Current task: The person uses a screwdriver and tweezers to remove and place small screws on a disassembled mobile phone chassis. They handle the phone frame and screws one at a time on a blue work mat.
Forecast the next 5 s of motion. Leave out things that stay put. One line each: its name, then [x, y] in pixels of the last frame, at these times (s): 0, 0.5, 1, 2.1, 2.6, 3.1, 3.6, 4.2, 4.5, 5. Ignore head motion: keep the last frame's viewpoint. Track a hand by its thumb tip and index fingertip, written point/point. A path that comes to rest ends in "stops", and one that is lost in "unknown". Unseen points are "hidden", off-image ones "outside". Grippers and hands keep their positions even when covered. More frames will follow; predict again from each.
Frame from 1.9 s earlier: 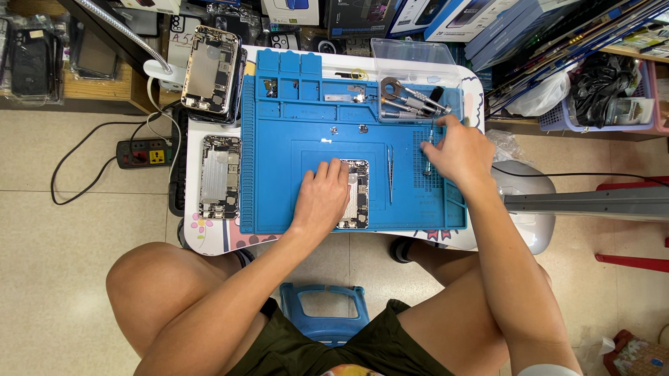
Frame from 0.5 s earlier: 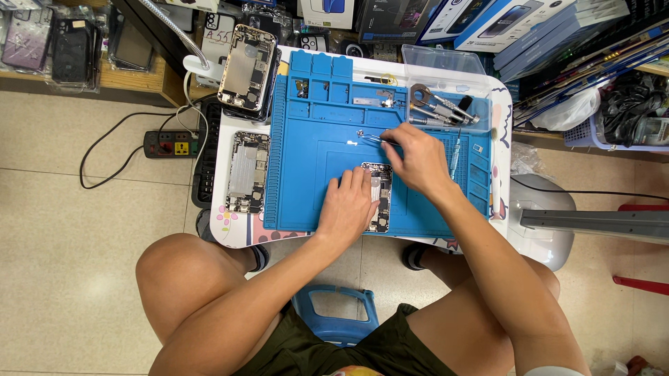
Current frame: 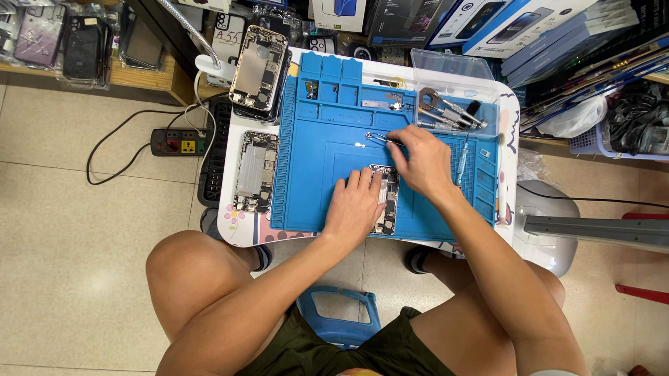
curved metal tweezers: [389, 141] [389, 140] [400, 159] [399, 168] [397, 168] [397, 169] [397, 168] [398, 168] [404, 168] [426, 169]
small metal bracket: [369, 136] [369, 136] [376, 159] [375, 169] [374, 168] [373, 169] [373, 168] [374, 168] hidden hidden
right hand: [390, 144]/[388, 139] [390, 142]/[387, 139] [399, 161]/[396, 159] [397, 169]/[394, 167] [396, 169]/[392, 166] [396, 170]/[392, 166] [396, 169]/[393, 166] [396, 170]/[393, 166] [398, 170]/[396, 166] [423, 170]/[425, 164]

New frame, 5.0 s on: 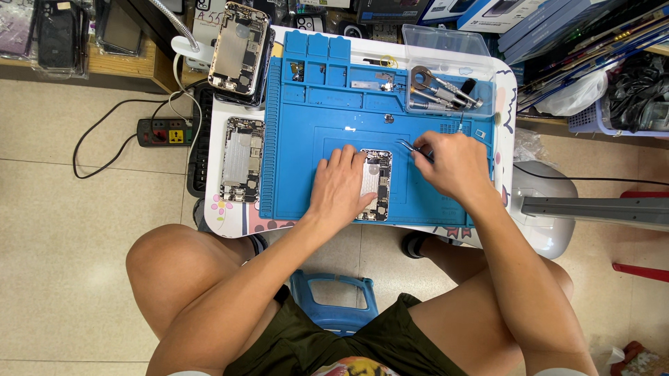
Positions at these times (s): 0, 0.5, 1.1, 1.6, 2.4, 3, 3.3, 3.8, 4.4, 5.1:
curved metal tweezers: [420, 153] [406, 156] [418, 165] stops
light blue precision screwdriver: [460, 128] [460, 128] hidden hidden [492, 106] [538, 101] [548, 101] [525, 105] [442, 120] [439, 131]
left hand: [371, 198]/[362, 157] [372, 198]/[362, 154] [368, 194]/[363, 148] [369, 185]/[366, 145] [362, 136]/[360, 135] [362, 117]/[363, 115] [360, 117]/[360, 117] [363, 116]/[360, 114] [365, 122]/[371, 123] [376, 138]/[381, 139]
right hand: [417, 154]/[419, 147] [410, 161]/[414, 153] [450, 147]/[453, 135] [451, 153]/[453, 145] [487, 103]/[489, 97] [522, 91]/[510, 98] [530, 93]/[519, 96] [508, 97]/[498, 101] [423, 116]/[427, 115] [414, 127]/[417, 127]

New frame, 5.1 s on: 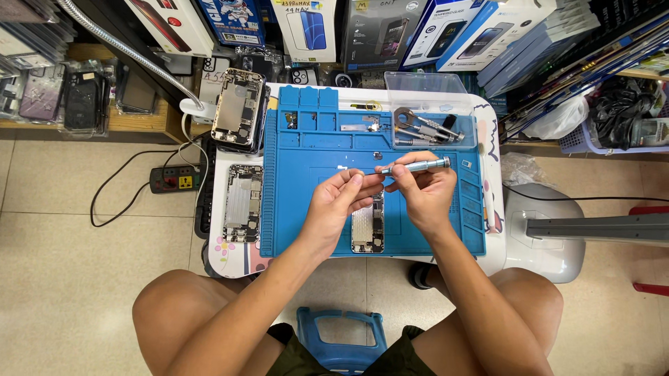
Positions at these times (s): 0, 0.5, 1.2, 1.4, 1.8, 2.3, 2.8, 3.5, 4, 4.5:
light blue precision screwdriver: [414, 167] [412, 166] [425, 160] [420, 162] [399, 168] [384, 171] [378, 170] stops
left hand: [360, 176]/[365, 176] [361, 175]/[366, 174] [378, 203]/[375, 197] [381, 245]/[375, 217] [379, 251]/[372, 211] stops
right hand: [391, 164]/[395, 164] [389, 164]/[394, 164] [403, 158]/[405, 161] [401, 158]/[404, 163] [381, 168]/[385, 172] [368, 175]/[372, 175] [362, 174]/[365, 174] stops

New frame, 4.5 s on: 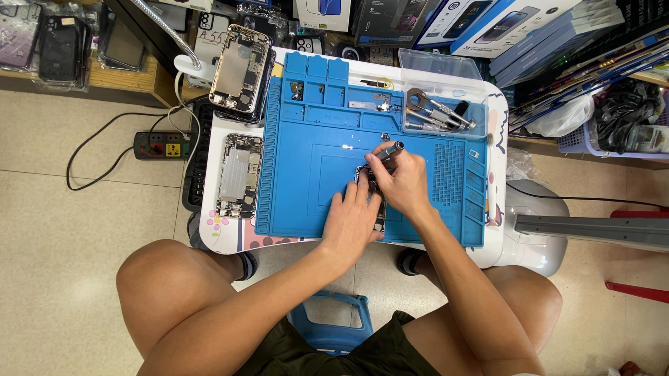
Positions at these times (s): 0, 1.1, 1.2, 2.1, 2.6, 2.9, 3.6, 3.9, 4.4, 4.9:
right hand: [369, 156]/[372, 156] [368, 156]/[371, 155] [366, 158]/[372, 157] [369, 150]/[372, 133] [369, 152]/[372, 141] [375, 150]/[367, 144] [371, 156]/[369, 151] [377, 158]/[372, 151] [377, 161]/[374, 148] [376, 158]/[367, 146]

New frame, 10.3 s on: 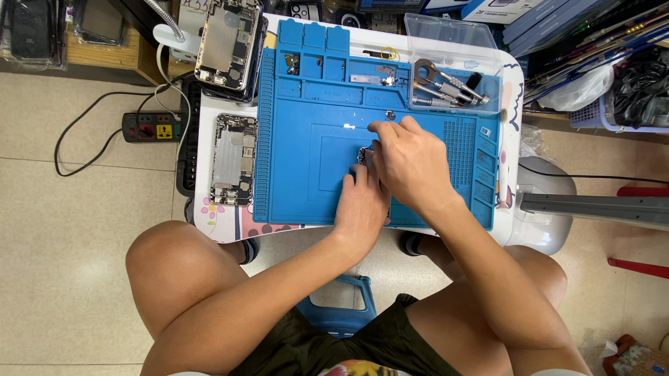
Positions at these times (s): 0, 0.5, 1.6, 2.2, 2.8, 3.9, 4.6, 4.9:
light blue precision screwdriver: hidden hidden [405, 130] [395, 137] [392, 138] hidden hidden hidden
right hand: [381, 140]/[375, 130] [382, 140]/[383, 134] [403, 131]/[401, 125] [383, 139]/[386, 137] [383, 140]/[385, 138] [380, 133]/[375, 131] [363, 140]/[363, 136] [363, 130]/[365, 120]

